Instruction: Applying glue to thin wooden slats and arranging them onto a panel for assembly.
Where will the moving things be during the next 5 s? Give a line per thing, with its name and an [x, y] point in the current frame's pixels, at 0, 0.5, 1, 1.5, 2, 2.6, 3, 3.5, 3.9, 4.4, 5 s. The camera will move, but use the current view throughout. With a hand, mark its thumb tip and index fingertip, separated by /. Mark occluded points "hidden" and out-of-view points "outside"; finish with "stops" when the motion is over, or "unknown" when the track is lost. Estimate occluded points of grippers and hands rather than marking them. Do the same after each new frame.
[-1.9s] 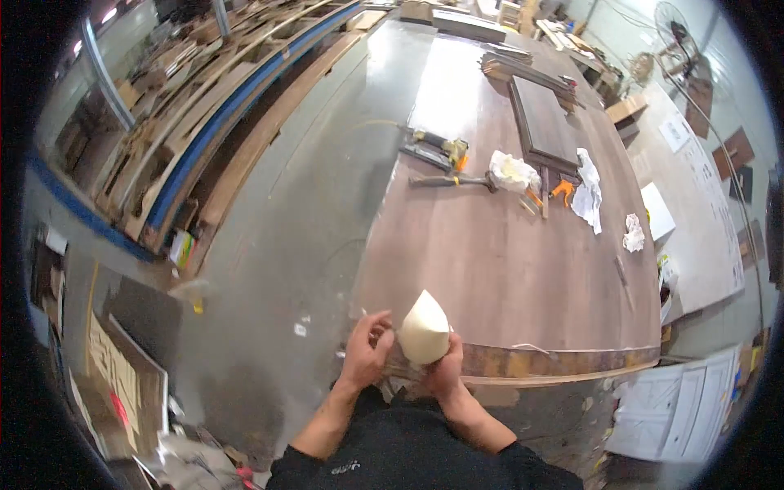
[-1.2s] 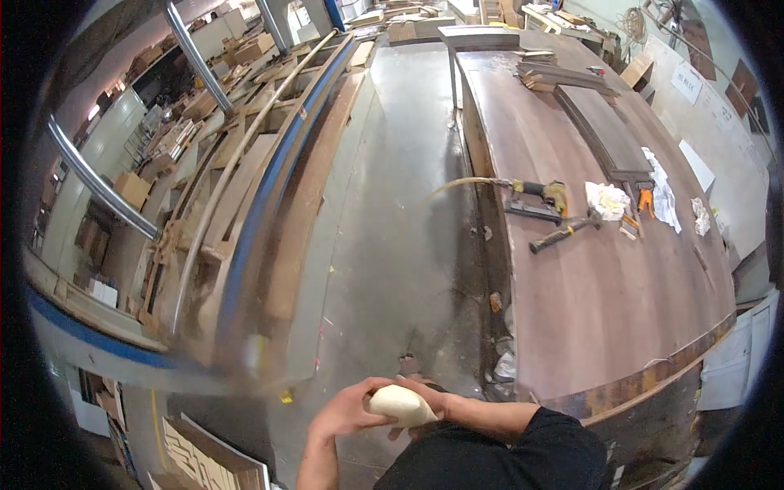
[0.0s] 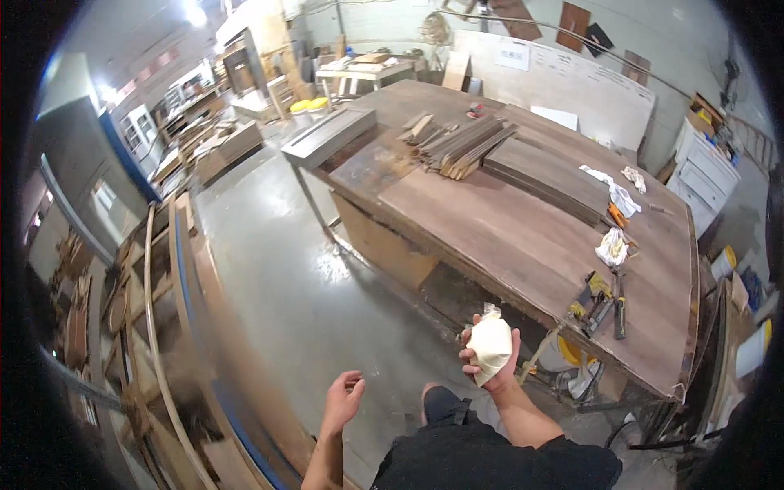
plastic bag of white glue: [490, 344] [478, 272] [503, 276] [512, 258] [511, 228] [472, 226] [479, 238] [570, 307] [602, 388] [615, 370] [593, 252]
bunch of thin wooden slats: hidden hidden [496, 143] [478, 130] [388, 165] [388, 163] [385, 143] [572, 209] [650, 293] [654, 310] [648, 300]
left hand: [363, 380]/[358, 371] [421, 232]/[421, 219] [481, 171]/[479, 153] [462, 163]/[462, 166] [390, 213]/[391, 214] [384, 211]/[375, 205] [379, 204]/[373, 195] [529, 253]/[530, 247] [632, 340]/[626, 331] [613, 359]/[620, 347] [596, 262]/[595, 259]
right hand: [520, 325]/[480, 317] [504, 266]/[480, 253] [527, 283]/[516, 262] [536, 261]/[522, 244] [531, 223]/[514, 212] [499, 226]/[480, 214] [501, 242]/[487, 228] [588, 321]/[580, 296] [613, 406]/[617, 381] [626, 387]/[625, 368] [630, 338]/[640, 343]

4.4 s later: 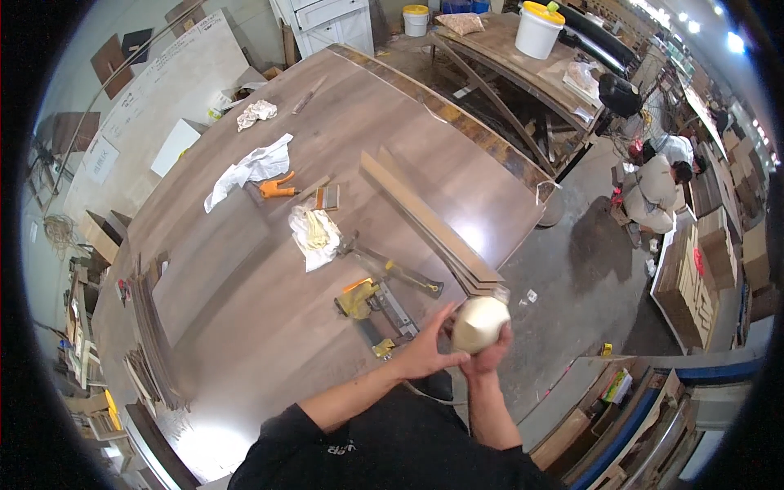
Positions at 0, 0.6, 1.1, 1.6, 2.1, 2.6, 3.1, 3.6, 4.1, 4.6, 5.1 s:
plastic bag of white glue: [479, 323] [305, 315] [317, 314] [322, 303] [322, 304] [321, 303] [315, 309] [309, 316] [293, 346] [223, 325] [215, 328]
bunch of thin wooden slats: [429, 225] [408, 206] [427, 209] [438, 201] [434, 199] [429, 204] [428, 205] [417, 219] [408, 232] stops
left hand: [466, 340]/[453, 300] [326, 330]/[320, 305] [334, 326]/[326, 308] [335, 318]/[328, 299] [337, 318]/[330, 298] [334, 318]/[328, 299] [330, 322]/[322, 302] [327, 329]/[318, 310] [311, 352]/[288, 331] [235, 332]/[219, 312] [211, 372]/[204, 364]
right hand: [510, 321]/[482, 300] [442, 253]/[455, 234] [463, 226]/[475, 212] [459, 222]/[469, 202] [453, 228]/[450, 211] [423, 243]/[421, 226] [424, 246]/[430, 219] [432, 246]/[441, 217] [325, 345]/[310, 313] [247, 326]/[242, 303] [282, 325]/[280, 309]

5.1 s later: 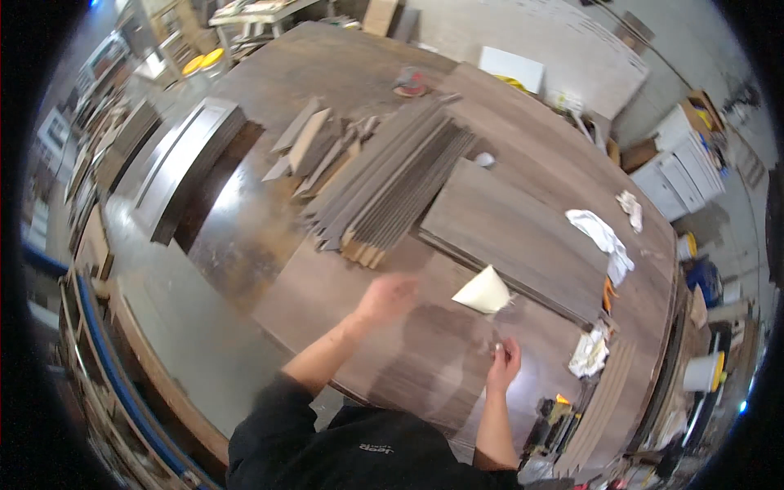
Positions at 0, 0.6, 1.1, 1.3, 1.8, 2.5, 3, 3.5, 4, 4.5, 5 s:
bunch of thin wooden slats: hidden [388, 145] [390, 154] [371, 157] [363, 149] [575, 358] [617, 406] [611, 397] [622, 405] stops
thin wooden slat: hidden [378, 142] [382, 147] [361, 151] [351, 144] [559, 338] [601, 381] [608, 367] [626, 391] [638, 408] [635, 405]
left hand: [412, 291]/[414, 274] [347, 205]/[327, 179] [344, 204]/[323, 176] [334, 210]/[320, 185] [319, 206]/[306, 186] [481, 394]/[486, 380] [546, 417]/[545, 411] [560, 416]/[559, 409] [580, 428]/[579, 414] [562, 452]/[571, 440] [516, 406]/[517, 393]
right hand: [495, 344]/[506, 334] [472, 356]/[477, 348] [471, 356]/[473, 349] [470, 354]/[473, 348] [468, 352]/[471, 345] [530, 386]/[528, 374] [604, 426]/[615, 421] [602, 423]/[610, 417] [605, 426]/[611, 416] [621, 426]/[626, 421] [621, 422]/[629, 417]

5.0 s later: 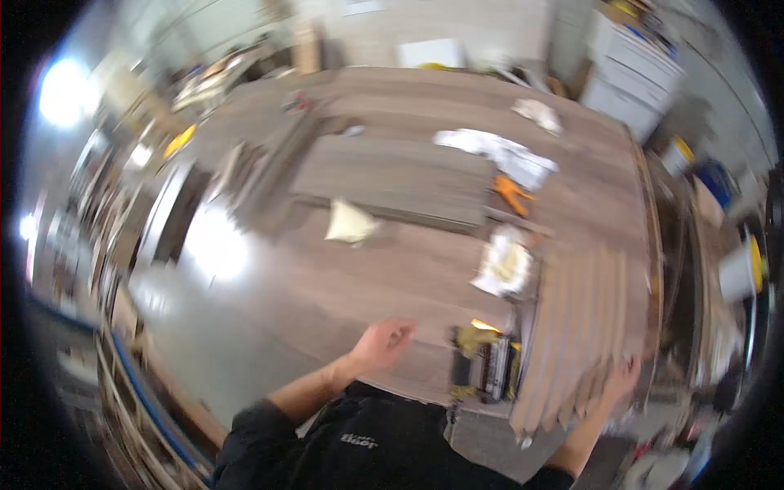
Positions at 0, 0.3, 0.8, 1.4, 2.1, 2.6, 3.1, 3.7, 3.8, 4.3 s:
bunch of thin wooden slats: hidden [249, 169] [254, 159] [310, 177] [631, 334] [637, 311] [637, 312] [638, 320] [638, 320] [646, 322]
left hand: [405, 335]/[406, 321] [278, 244]/[270, 230] [263, 196]/[255, 195] [287, 254]/[293, 248] [521, 398]/[539, 370] [503, 381]/[512, 366] [507, 376]/[514, 363] [504, 375]/[509, 363] [507, 376]/[508, 364] [506, 380]/[515, 369]
right hand: [619, 354]/[632, 346] [556, 370]/[566, 361] [438, 355]/[443, 343] [363, 295]/[379, 282] [592, 352]/[596, 348] [621, 347]/[631, 337] [623, 346]/[636, 338] [632, 346]/[642, 337] [628, 348]/[638, 340] [627, 345]/[632, 340]

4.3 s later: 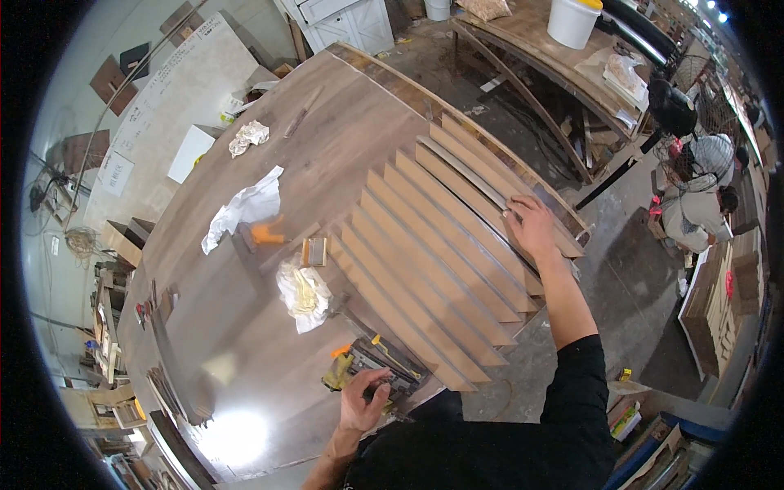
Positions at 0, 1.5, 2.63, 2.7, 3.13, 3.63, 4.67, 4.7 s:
left hand: [387, 385]/[385, 369] [383, 397]/[378, 381] [380, 402]/[375, 384] [380, 401]/[376, 383] [387, 393]/[384, 378] stops
right hand: [507, 214]/[509, 203] [515, 198]/[519, 176] [521, 198]/[533, 177] [522, 198]/[534, 179] [536, 186]/[544, 174] [529, 186]/[536, 182] [518, 185]/[521, 175] [517, 186]/[520, 175]

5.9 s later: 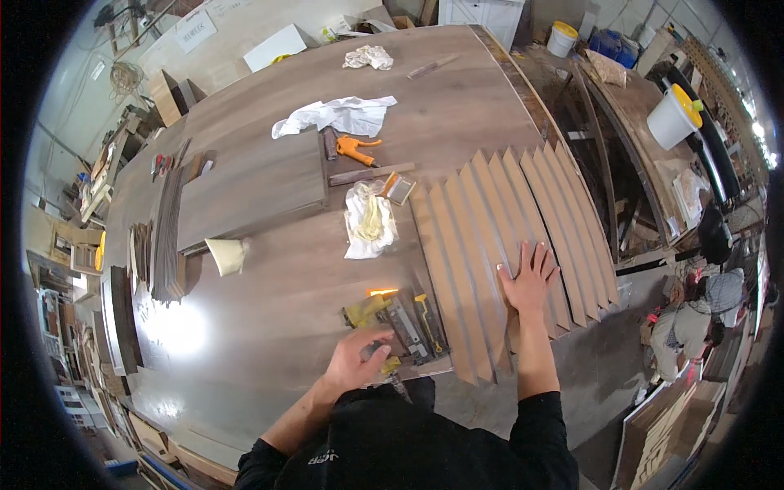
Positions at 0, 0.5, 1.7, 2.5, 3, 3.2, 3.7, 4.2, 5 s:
plastic bag of white glue: [225, 255] [225, 255] [269, 359] [359, 407] [423, 344] [423, 336] [430, 328] [467, 326] [471, 250]
left hand: [387, 348]/[389, 332] [301, 328]/[300, 316] [271, 362]/[288, 332] [349, 403]/[388, 387] [377, 346]/[396, 318] [379, 343]/[400, 322] [354, 327]/[372, 312] [198, 369]/[202, 373] [280, 277]/[272, 263]
right hand: [502, 268]/[529, 242] [430, 317]/[448, 293] [316, 345]/[288, 341] [420, 366]/[361, 363] [461, 341]/[433, 312] [457, 332]/[433, 308] [466, 328]/[445, 305] [515, 330]/[493, 298] [501, 247]/[491, 234]

